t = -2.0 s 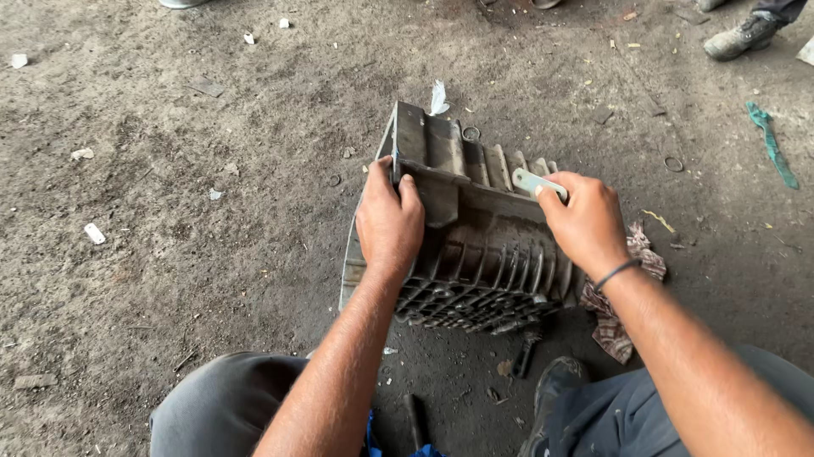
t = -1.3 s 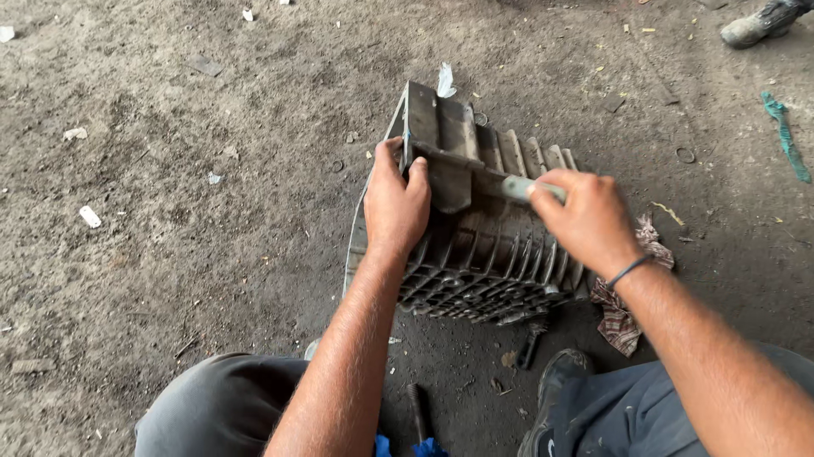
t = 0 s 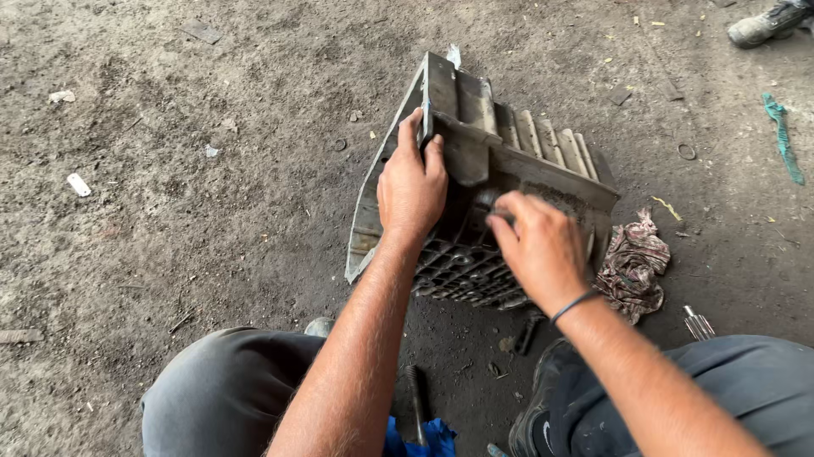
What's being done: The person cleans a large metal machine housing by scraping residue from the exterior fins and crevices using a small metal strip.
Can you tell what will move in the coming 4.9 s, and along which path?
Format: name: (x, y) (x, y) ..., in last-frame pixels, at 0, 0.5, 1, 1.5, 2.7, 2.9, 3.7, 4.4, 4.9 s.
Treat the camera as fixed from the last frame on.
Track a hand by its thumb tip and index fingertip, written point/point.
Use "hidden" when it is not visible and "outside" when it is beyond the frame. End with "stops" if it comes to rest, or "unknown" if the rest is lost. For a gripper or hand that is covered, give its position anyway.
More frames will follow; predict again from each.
small flat metal strip: (500, 212) (489, 202) (491, 200) (488, 210) (492, 203) (500, 206) (491, 242) (488, 242) (508, 216)
right hand: (492, 220)/(498, 215) (485, 227)/(488, 205) (495, 213)/(504, 198) (490, 233)/(487, 220) (487, 230)/(488, 215) (501, 216)/(506, 207) (500, 248)/(501, 239) (500, 252)/(503, 240) (507, 223)/(512, 217)

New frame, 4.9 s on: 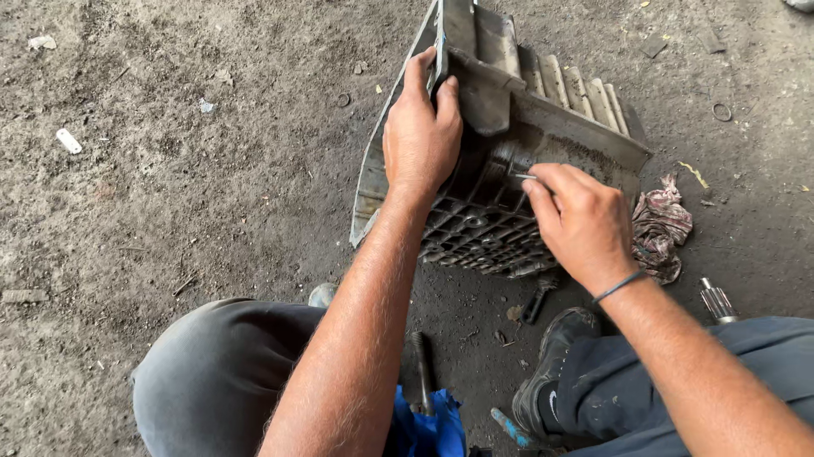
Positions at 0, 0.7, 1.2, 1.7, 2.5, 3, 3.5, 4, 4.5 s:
large finned metal housing: (497, 143) (499, 141) (495, 142) (496, 142) (534, 146) (504, 138) (505, 137) (504, 146) (509, 143)
small flat metal strip: (527, 176) (503, 176) (501, 166) (499, 157) hidden hidden (496, 116) (516, 144) (469, 208)
left hand: (450, 81)/(427, 52) (451, 79)/(433, 72) (451, 82)/(432, 75) (450, 82)/(432, 74) (491, 93)/(462, 89) (465, 87)/(437, 83) (468, 95)/(440, 88) (460, 80)/(436, 88) (460, 87)/(435, 89)
right hand: (525, 184)/(531, 178) (505, 184)/(509, 174) (498, 170)/(497, 164) (498, 166)/(504, 151) (506, 212)/(500, 229) (495, 221)/(489, 217) (504, 122)/(505, 140) (541, 142)/(550, 172) (474, 214)/(466, 240)

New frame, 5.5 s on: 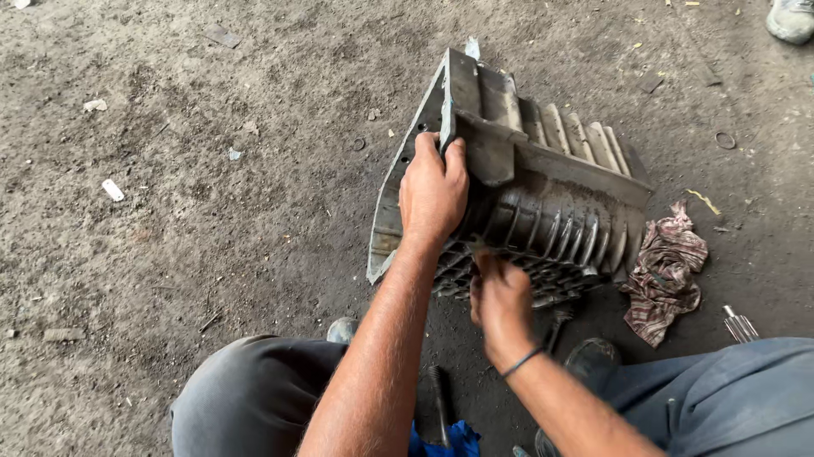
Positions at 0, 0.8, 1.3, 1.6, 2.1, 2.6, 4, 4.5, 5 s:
small flat metal strip: (481, 254) (479, 239) (484, 226) (475, 245) (486, 222) (472, 257) (479, 240) (472, 254) (495, 218)
right hand: (490, 245)/(485, 276) (489, 242)/(480, 266) (492, 222)/(479, 248) (484, 245)/(474, 274) (496, 223)/(487, 254) (480, 262)/(467, 287) (481, 244)/(473, 269) (475, 256)/(468, 280) (498, 228)/(485, 249)

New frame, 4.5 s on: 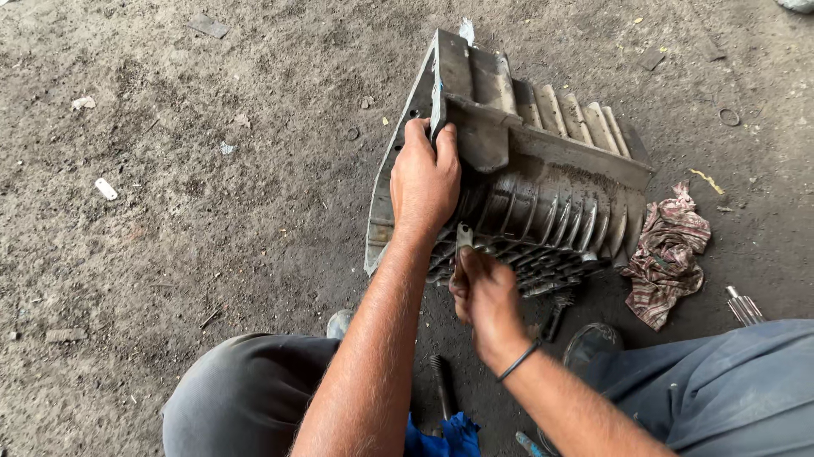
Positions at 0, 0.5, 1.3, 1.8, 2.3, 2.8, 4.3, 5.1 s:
small flat metal strip: (464, 244) (487, 206) (466, 236) (473, 217) (522, 194) (495, 203) hidden hidden
right hand: (467, 246)/(460, 271) (491, 216)/(478, 237) (469, 244)/(469, 260) (474, 231)/(478, 249) (511, 191)/(515, 187) (494, 222)/(499, 234) (493, 234)/(490, 228) (501, 206)/(497, 196)

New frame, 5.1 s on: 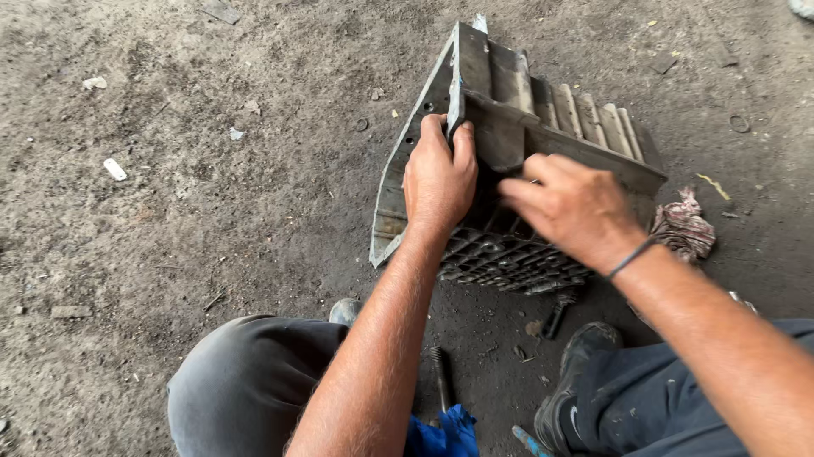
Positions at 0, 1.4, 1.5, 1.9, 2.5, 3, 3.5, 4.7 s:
small flat metal strip: hidden (501, 189) (526, 148) (521, 207) hidden hidden (537, 169) (467, 221)
left hand: (466, 121)/(446, 124) (465, 124)/(441, 124) (465, 124)/(445, 127) (464, 121)/(445, 123) (465, 121)/(444, 122) (467, 119)/(443, 119) (465, 124)/(446, 118) (456, 103)/(456, 126)
right hand: (516, 202)/(513, 191) (506, 190)/(503, 215) (542, 159)/(531, 183) (514, 206)/(521, 209) (513, 216)/(506, 208) (514, 212)/(516, 224) (530, 176)/(546, 167) (488, 232)/(482, 225)

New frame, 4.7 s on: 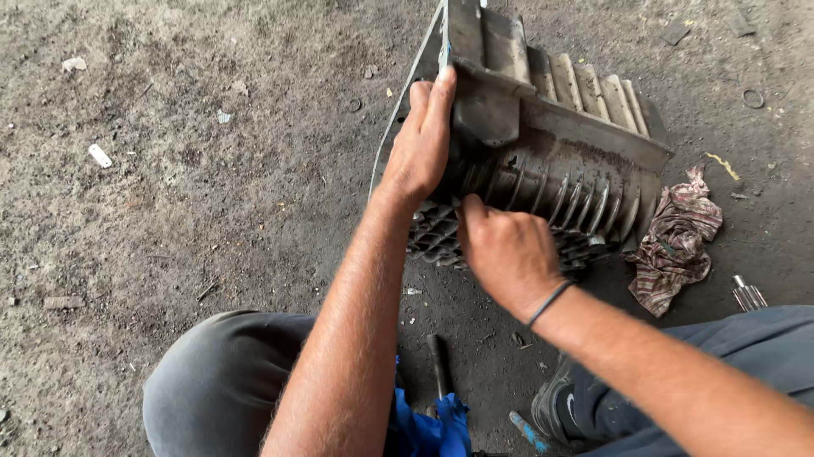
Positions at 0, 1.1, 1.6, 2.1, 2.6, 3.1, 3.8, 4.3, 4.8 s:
small flat metal strip: (458, 204) hidden (483, 155) (473, 177) (464, 197) (490, 162) (479, 152) (497, 163) (478, 144)
left hand: (443, 76)/(446, 102) (441, 88)/(447, 99) (442, 86)/(446, 94) (444, 87)/(448, 94) (444, 89)/(449, 98) (436, 92)/(444, 101) (435, 95)/(444, 103) stops
right hand: (479, 216)/(474, 208) (473, 193)/(487, 201) (484, 168)/(502, 178) (475, 191)/(494, 204) (461, 198)/(463, 215) (481, 166)/(487, 181) (483, 169)/(499, 182) (494, 173)/(509, 177) (477, 155)/(496, 169)

